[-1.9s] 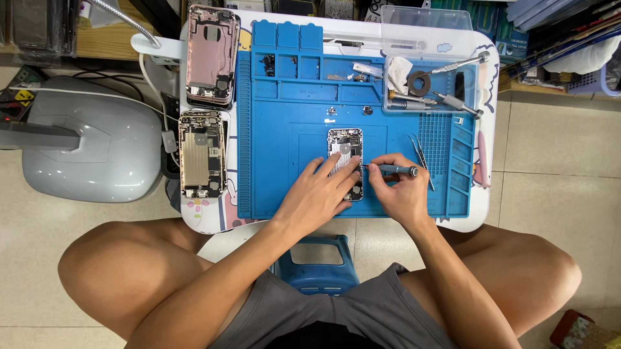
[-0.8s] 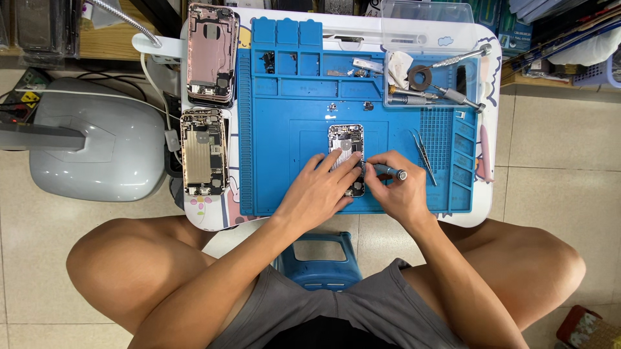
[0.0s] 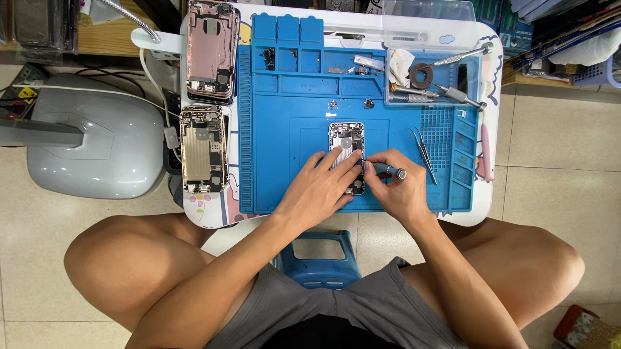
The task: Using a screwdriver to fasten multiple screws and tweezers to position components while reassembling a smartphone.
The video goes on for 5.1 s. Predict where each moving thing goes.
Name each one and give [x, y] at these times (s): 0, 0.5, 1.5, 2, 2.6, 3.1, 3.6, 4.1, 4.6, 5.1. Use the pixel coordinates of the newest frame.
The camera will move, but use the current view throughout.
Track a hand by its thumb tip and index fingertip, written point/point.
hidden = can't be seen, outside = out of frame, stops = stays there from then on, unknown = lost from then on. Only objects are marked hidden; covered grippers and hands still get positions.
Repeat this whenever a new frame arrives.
blue-grey precision screwdriver: [386, 169] [386, 169] [386, 168] [383, 164] [375, 162] [380, 160] [377, 160] [371, 160] stops
right hand: [366, 160]/[368, 161] [366, 161]/[367, 162] [366, 160]/[366, 160] [363, 157]/[363, 158] [363, 161]/[369, 145] [371, 158]/[376, 147] [365, 156]/[369, 151] [371, 149]/[372, 149] [373, 156]/[377, 156] [373, 157]/[374, 148]

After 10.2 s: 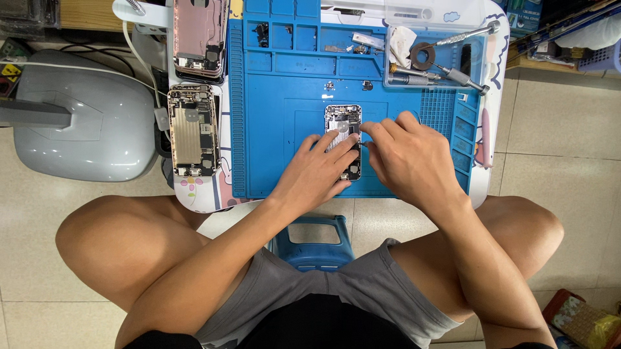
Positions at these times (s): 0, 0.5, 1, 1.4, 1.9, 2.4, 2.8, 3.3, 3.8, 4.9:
blue-grey precision screwdriver: [364, 143] [363, 142] [361, 144] [361, 142] [360, 142] [362, 141] [408, 146] [432, 144] [395, 143] [383, 150]
left hand: [349, 182]/[355, 155] [343, 181]/[350, 153] [341, 183]/[346, 151] [345, 187]/[349, 150] [344, 186]/[350, 148] [344, 183]/[349, 149] [352, 191]/[358, 148] [360, 195]/[361, 147] [358, 185]/[362, 148] [369, 141]/[371, 136]
right hand: [370, 140]/[368, 130] [374, 137]/[373, 135] [371, 135]/[368, 134] [369, 135]/[366, 131] [365, 131]/[369, 127] [372, 132]/[373, 125] [398, 146]/[400, 134] [418, 143]/[416, 131] [397, 148]/[394, 139] [376, 144]/[376, 142]

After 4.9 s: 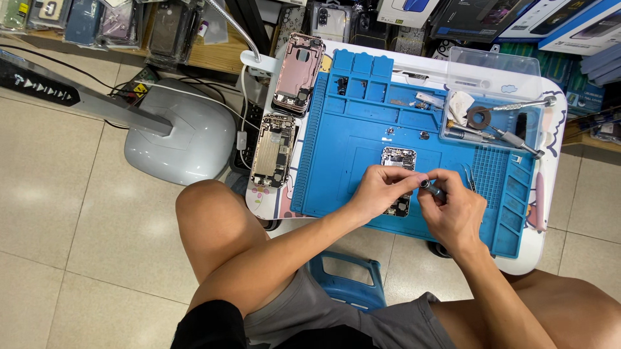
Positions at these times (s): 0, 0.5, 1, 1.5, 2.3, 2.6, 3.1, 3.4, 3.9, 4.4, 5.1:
blue-grey precision screwdriver: [434, 190] [462, 177] [449, 181] [490, 180] [466, 177] [461, 178] [461, 180] [459, 179] [459, 178] [458, 178] [473, 186]
left hand: [422, 179]/[424, 176] [419, 182]/[421, 179] [410, 173]/[413, 172] [406, 166]/[410, 175] [403, 161]/[415, 168] [404, 162]/[415, 172] [406, 163]/[415, 177] [407, 165]/[416, 178] [407, 165]/[416, 178] [407, 165]/[416, 177] [406, 203]/[401, 195]
right hand: [427, 185]/[429, 182] [423, 177]/[446, 175] [424, 175]/[432, 174] [515, 166]/[469, 173] [442, 168]/[445, 169] [437, 169]/[438, 169] [435, 170]/[437, 171] [434, 169]/[436, 170] [434, 170]/[435, 170] [432, 171]/[434, 171] [453, 176]/[450, 180]

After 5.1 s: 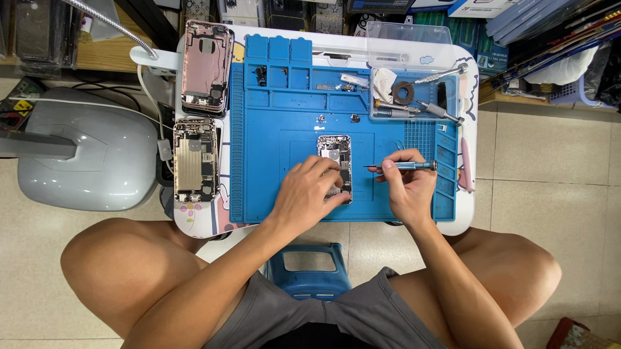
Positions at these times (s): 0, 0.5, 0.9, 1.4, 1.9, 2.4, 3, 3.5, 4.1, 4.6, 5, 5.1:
blue-grey precision screwdriver: [404, 166] [381, 184] [379, 186] [379, 188] [377, 189] [373, 185] [367, 181] [362, 183] stops
left hand: [345, 193]/[339, 186] [343, 207]/[347, 174] [343, 208]/[350, 180] [344, 208]/[349, 180] [344, 208]/[348, 180] [342, 209]/[348, 179] [342, 209]/[347, 180] [343, 209]/[347, 180] [344, 209]/[347, 180] stops
right hand: [384, 159]/[383, 163] [360, 177]/[361, 180] [358, 179]/[359, 183] [358, 181]/[359, 183] [357, 183]/[357, 185] [356, 182]/[358, 183] [364, 178]/[362, 176] [362, 174]/[358, 179] [365, 174]/[362, 175] [358, 177]/[358, 177] stops

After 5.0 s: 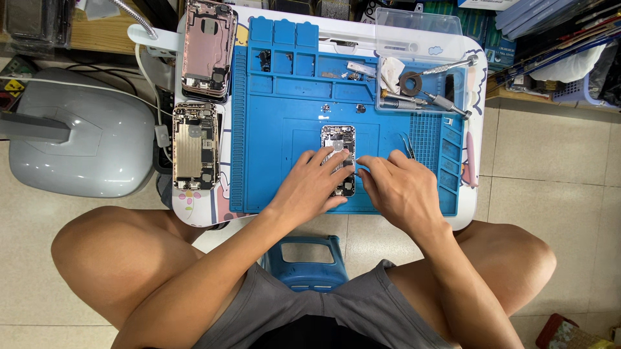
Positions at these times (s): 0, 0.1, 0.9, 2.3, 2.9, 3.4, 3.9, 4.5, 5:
right hand: [365, 166]/[365, 163] [367, 168]/[366, 165] [366, 172]/[363, 168] [366, 172]/[362, 166] [364, 175]/[361, 164] [371, 172]/[366, 167] [367, 176]/[365, 172] [367, 175]/[373, 185] [366, 172]/[368, 168]

